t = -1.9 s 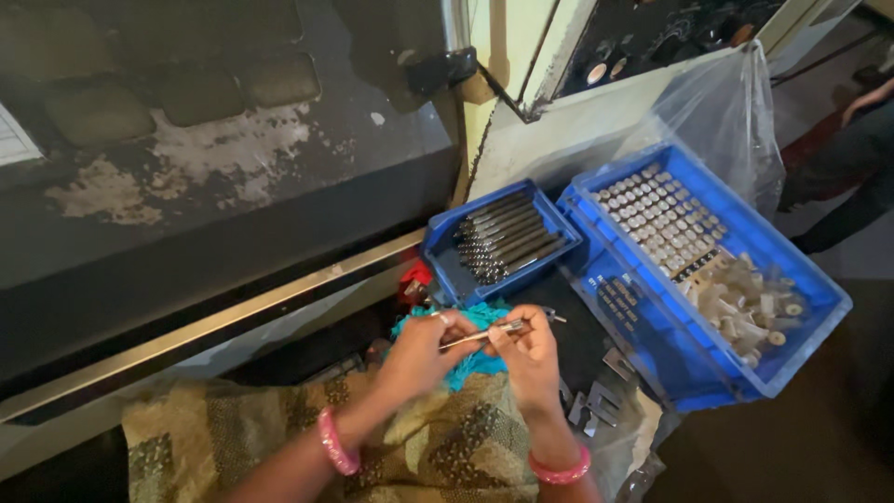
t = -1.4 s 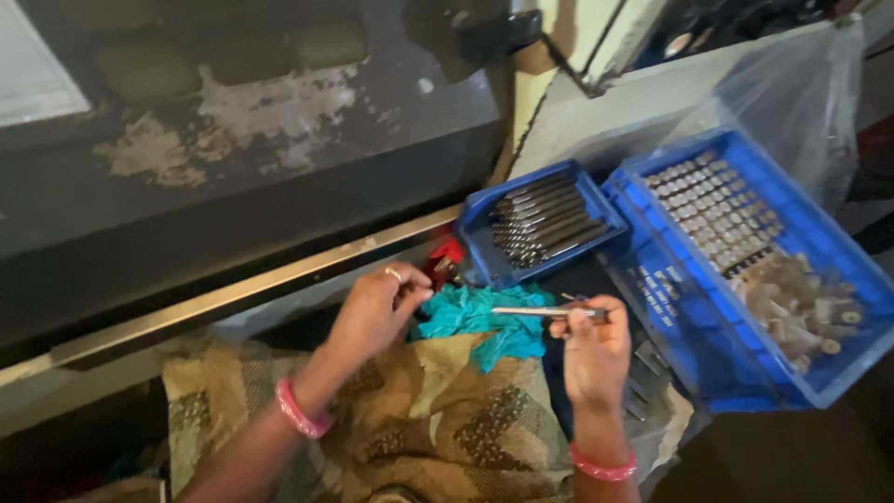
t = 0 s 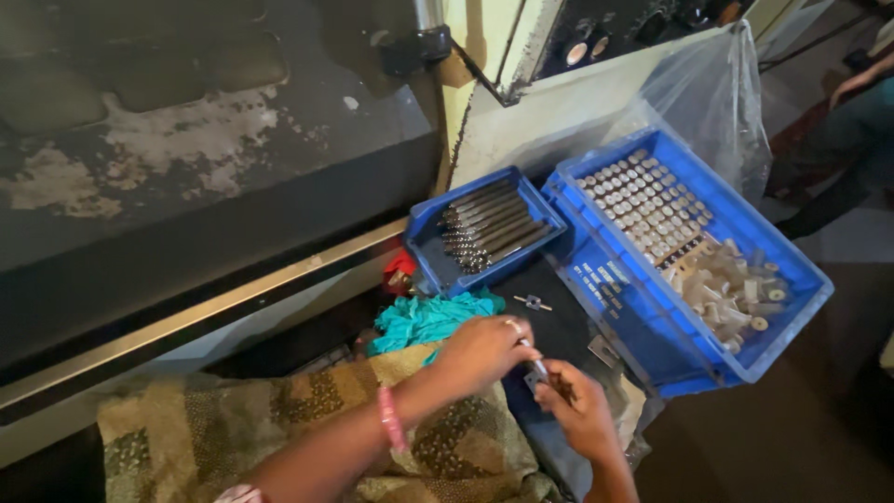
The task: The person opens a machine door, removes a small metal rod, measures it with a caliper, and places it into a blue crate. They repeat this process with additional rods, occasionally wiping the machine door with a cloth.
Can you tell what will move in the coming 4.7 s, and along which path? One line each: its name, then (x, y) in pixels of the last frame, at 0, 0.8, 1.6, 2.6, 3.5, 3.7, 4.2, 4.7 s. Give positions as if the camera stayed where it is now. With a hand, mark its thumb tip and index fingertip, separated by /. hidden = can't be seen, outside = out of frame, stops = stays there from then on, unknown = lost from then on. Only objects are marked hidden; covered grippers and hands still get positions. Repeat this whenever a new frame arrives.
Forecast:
shiny machined metal rod: (539, 369) (622, 382) (598, 362) (552, 358) (548, 369) (550, 377) (556, 380) (553, 384)
small metal snap gauge: (603, 351) (603, 351) (548, 349) (540, 351) (537, 362) (539, 366) stops
left hand: (535, 357)/(521, 349) (536, 334)/(540, 332) (553, 352)/(553, 337) (539, 327)/(548, 341) (544, 334)/(551, 353) (545, 338)/(550, 356) stops
right hand: (540, 389)/(537, 371) (614, 385)/(622, 385) (595, 370)/(601, 364) (556, 362)/(555, 365) (549, 374)/(539, 382) (537, 377)/(542, 378) (545, 380)/(547, 383) (540, 385)/(546, 396)

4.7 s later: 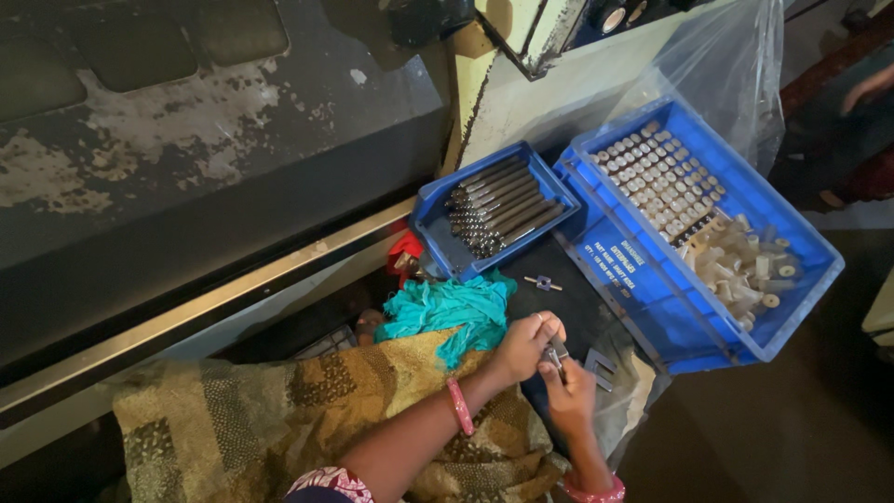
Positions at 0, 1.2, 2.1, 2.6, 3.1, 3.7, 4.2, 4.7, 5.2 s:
shiny machined metal rod: (556, 361) (572, 358) (573, 347) (594, 342) (564, 325) (561, 337) (564, 348) (598, 348) (589, 368)
flat U-notched metal gauge: hidden hidden hidden (573, 346) (553, 326) (558, 337) (569, 338) (572, 337) (591, 341)
slotted metal gauge plate: (599, 369) (560, 368) (565, 360) (581, 388) stops
left hand: (553, 321)/(556, 338) (560, 330)/(559, 312) (566, 337)/(567, 325) (573, 337)/(570, 335) (543, 305)/(550, 322) (559, 315)/(561, 331) (563, 321)/(564, 336) (570, 340)/(564, 332) (567, 345)/(566, 328)
right hand: (543, 362)/(548, 372) (553, 390)/(571, 355) (550, 376)/(574, 361) (574, 350)/(582, 358) (570, 339)/(576, 331) (572, 347)/(573, 351) (556, 359)/(559, 353) (582, 348)/(584, 356) (574, 392)/(598, 370)

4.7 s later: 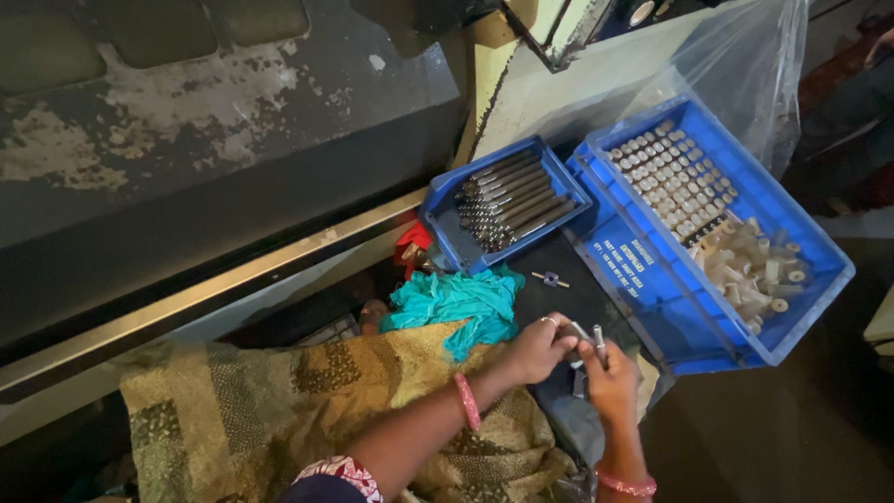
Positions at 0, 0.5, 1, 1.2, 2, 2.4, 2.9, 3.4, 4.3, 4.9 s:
shiny machined metal rod: (601, 347) (591, 366) (591, 348) (642, 297) (748, 227) (744, 225) (758, 234) (752, 230) (741, 213) (738, 213)
flat U-notched metal gauge: (577, 335) (595, 340) stops
left hand: (573, 338)/(567, 330) (570, 343)/(569, 325) (571, 346)/(571, 331) (568, 348)/(569, 333) (562, 365)/(563, 349) (564, 371)/(566, 354) (566, 375)/(569, 358) (566, 373)/(570, 355) (564, 368)/(567, 352) (561, 361)/(565, 347)
right hand: (585, 346)/(586, 354) (575, 390)/(599, 368) (595, 362)/(599, 344) (657, 320)/(659, 308) (767, 219)/(768, 215) (755, 215)/(752, 209) (787, 222)/(786, 218) (778, 219)/(777, 214) (725, 240)/(765, 196) (714, 249)/(757, 203)

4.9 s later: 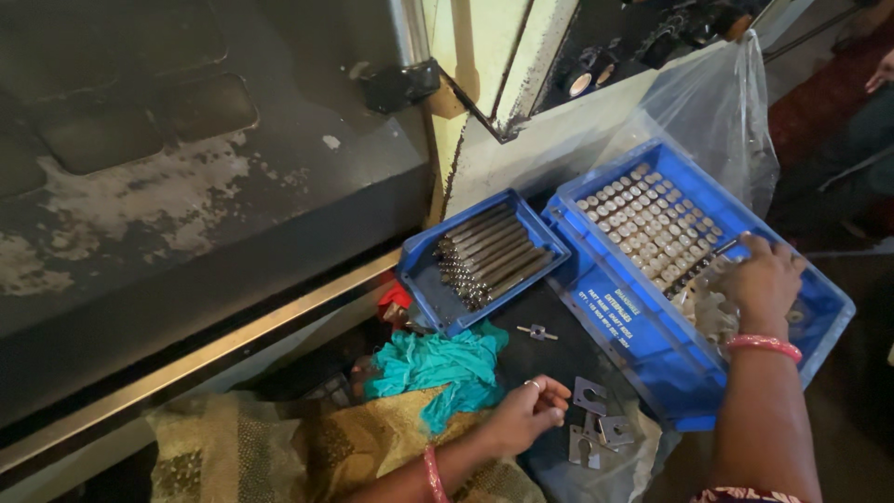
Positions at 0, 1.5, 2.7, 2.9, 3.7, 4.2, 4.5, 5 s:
dark unfinished metal rod: hidden (498, 261) (471, 349) (478, 353) (492, 378) (606, 320) (584, 318) (579, 304)
left hand: (561, 412)/(565, 396) (545, 378)/(552, 371) (447, 352)/(439, 342) (444, 359)/(432, 351) (482, 409)/(442, 394) (415, 341)/(388, 355) (387, 326)/(381, 337) (380, 333)/(383, 335)
right hand: (709, 283)/(747, 235) (500, 266)/(493, 253) (481, 362)/(484, 341) (484, 359)/(490, 348) (517, 361)/(516, 361) (622, 313)/(620, 315) (596, 306)/(606, 306) (574, 302)/(581, 295)

